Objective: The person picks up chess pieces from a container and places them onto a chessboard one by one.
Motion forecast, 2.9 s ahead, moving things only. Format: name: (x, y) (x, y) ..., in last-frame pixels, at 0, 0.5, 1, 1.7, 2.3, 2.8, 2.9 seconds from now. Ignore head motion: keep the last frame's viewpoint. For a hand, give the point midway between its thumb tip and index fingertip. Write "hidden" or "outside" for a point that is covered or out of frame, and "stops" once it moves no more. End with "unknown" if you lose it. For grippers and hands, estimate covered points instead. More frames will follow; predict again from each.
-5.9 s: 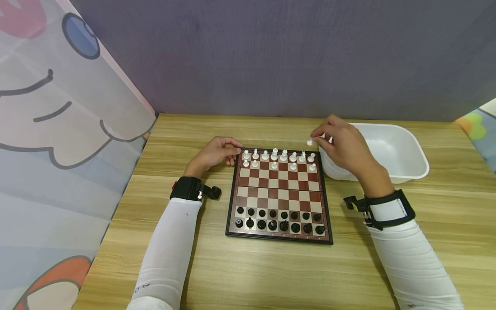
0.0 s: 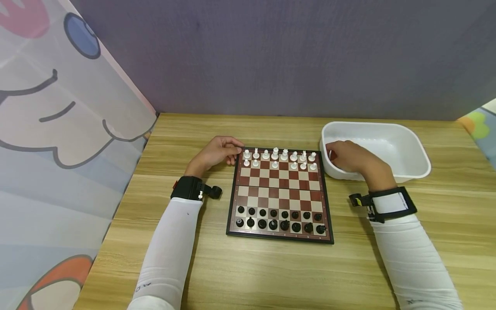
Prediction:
white chess pawn: (330, 154) (329, 154) (330, 152) (329, 146) (319, 141) (309, 136) (302, 141)
right hand: (336, 159) (335, 157) (334, 152) (335, 146) (332, 130) (313, 136) (309, 140)

